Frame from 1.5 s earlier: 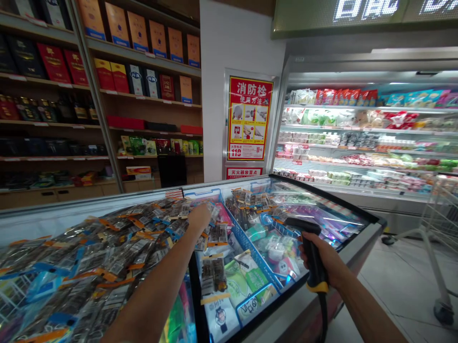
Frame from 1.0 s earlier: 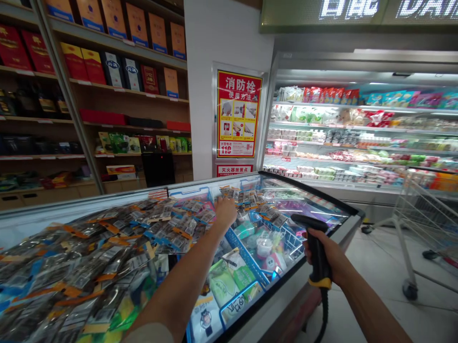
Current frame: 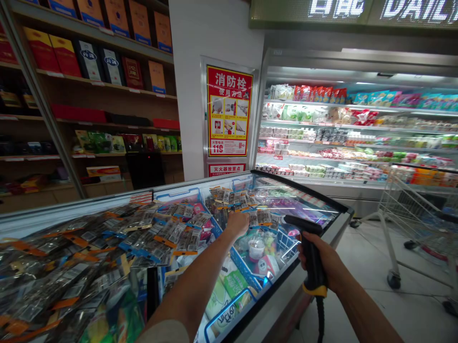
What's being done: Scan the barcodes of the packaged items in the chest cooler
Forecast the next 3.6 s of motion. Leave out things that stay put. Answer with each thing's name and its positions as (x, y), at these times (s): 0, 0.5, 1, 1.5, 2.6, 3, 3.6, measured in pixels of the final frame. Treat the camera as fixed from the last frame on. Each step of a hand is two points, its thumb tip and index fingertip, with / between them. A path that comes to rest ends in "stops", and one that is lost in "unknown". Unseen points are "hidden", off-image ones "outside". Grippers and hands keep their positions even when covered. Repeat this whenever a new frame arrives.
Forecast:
black and yellow barcode scanner: (311, 251) (303, 260) (271, 269) (266, 270) (251, 277) (250, 276) (254, 286)
clear snack packet with orange ends: (250, 219) (242, 226) (222, 207) (216, 204) (216, 204) (212, 203) (208, 205)
left hand: (248, 220)/(248, 222) (247, 228)/(242, 220) (223, 204)/(222, 201) (218, 205)/(217, 203) (217, 204)/(215, 202) (218, 202)/(216, 201) (209, 204)/(208, 203)
right hand: (301, 233)/(299, 238) (291, 237)/(289, 243) (260, 246)/(260, 254) (255, 246)/(253, 257) (241, 248)/(238, 259) (247, 248)/(248, 260) (241, 253)/(238, 266)

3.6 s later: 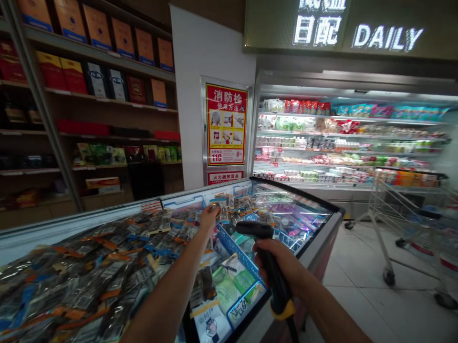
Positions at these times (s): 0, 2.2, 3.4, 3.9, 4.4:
black and yellow barcode scanner: (269, 263) (272, 235) (275, 237) (282, 235) (292, 232)
clear snack packet with orange ends: (219, 209) hidden (177, 222) hidden hidden
right hand: (257, 240)/(255, 251) (264, 220)/(263, 226) (267, 222)/(267, 229) (273, 221)/(273, 227) (284, 219)/(283, 224)

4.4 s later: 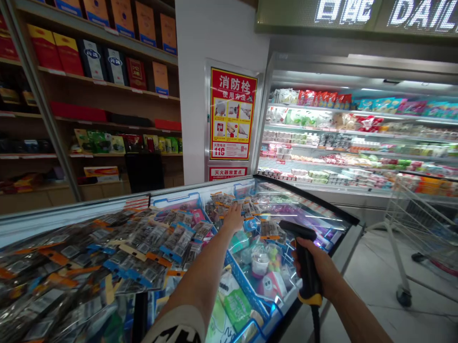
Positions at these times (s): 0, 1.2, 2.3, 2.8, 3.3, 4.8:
black and yellow barcode scanner: (306, 259) (325, 268) (279, 327) (276, 327) (283, 299) (345, 291)
clear snack packet with orange ends: hidden (237, 224) (213, 222) (213, 222) (198, 219) hidden
left hand: (242, 216)/(241, 205) (249, 232)/(242, 231) (209, 230)/(208, 221) (209, 228)/(207, 219) (189, 223)/(191, 215) (256, 234)/(252, 228)
right hand: (296, 239)/(294, 246) (312, 246)/(309, 253) (263, 282)/(259, 296) (260, 282)/(255, 301) (268, 267)/(266, 276) (330, 261)/(325, 269)

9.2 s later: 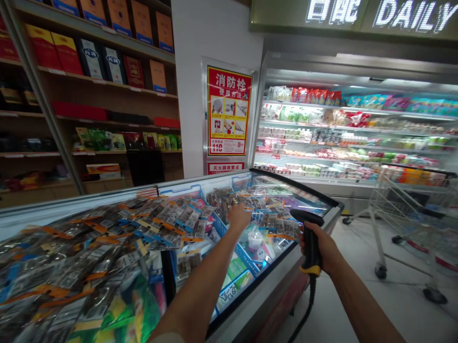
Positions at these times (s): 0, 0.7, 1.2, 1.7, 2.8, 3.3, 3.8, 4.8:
black and yellow barcode scanner: (311, 239) (290, 252) (271, 258) (266, 253) (259, 258) (266, 236) (275, 232) (325, 240)
clear snack packet with orange ends: hidden (234, 204) (231, 201) (227, 200) (225, 200) (224, 201) (222, 203) hidden
left hand: (250, 210)/(245, 206) (243, 209)/(242, 208) (229, 200)/(229, 199) (225, 200)/(226, 199) (224, 201)/(224, 202) (223, 201)/(223, 203) (222, 202)/(221, 203) (256, 207)/(249, 203)
right hand: (303, 223)/(302, 228) (283, 231)/(280, 238) (262, 234)/(259, 242) (257, 231)/(254, 239) (250, 236)/(247, 246) (256, 215)/(252, 224) (266, 213)/(262, 220) (318, 224)/(317, 228)

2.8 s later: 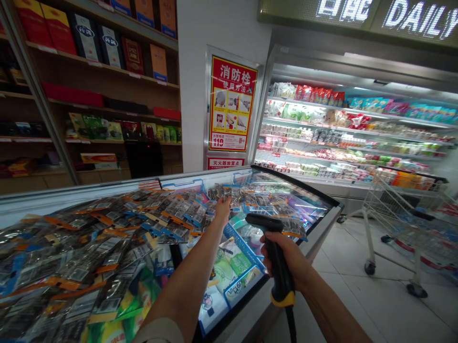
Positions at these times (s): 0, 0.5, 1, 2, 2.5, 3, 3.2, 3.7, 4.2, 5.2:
black and yellow barcode scanner: (276, 254) (282, 233) (290, 229) (335, 238) (329, 244) (293, 247) (289, 249) (298, 235) (302, 232) (303, 234)
clear snack packet with orange ends: hidden hidden hidden hidden (261, 215) (240, 200) (231, 194) (192, 181) hidden hidden
left hand: (231, 197)/(231, 198) (231, 197)/(230, 199) (229, 197)/(228, 198) (263, 204)/(256, 200) (263, 216)/(260, 212) unknown
right hand: (265, 233)/(262, 242) (272, 212)/(268, 221) (281, 211)/(277, 218) (328, 223)/(326, 227) (321, 227)/(318, 231) (285, 223)/(280, 233) (280, 225)/(276, 234) (289, 218)/(287, 225) (295, 218)/(294, 223) (297, 217)/(294, 223)

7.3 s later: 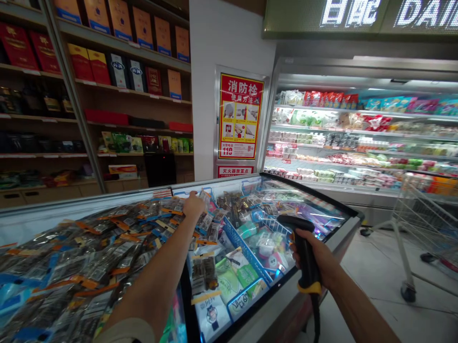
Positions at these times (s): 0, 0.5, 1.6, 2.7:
black and yellow barcode scanner: (304, 251) (329, 249) (306, 256) (286, 256)
left hand: (201, 198)/(199, 194) (213, 197)/(212, 195) (247, 208)/(245, 205) unknown
right hand: (295, 230)/(293, 238) (321, 230)/(317, 237) (296, 233)/(293, 241) (276, 232)/(274, 241)

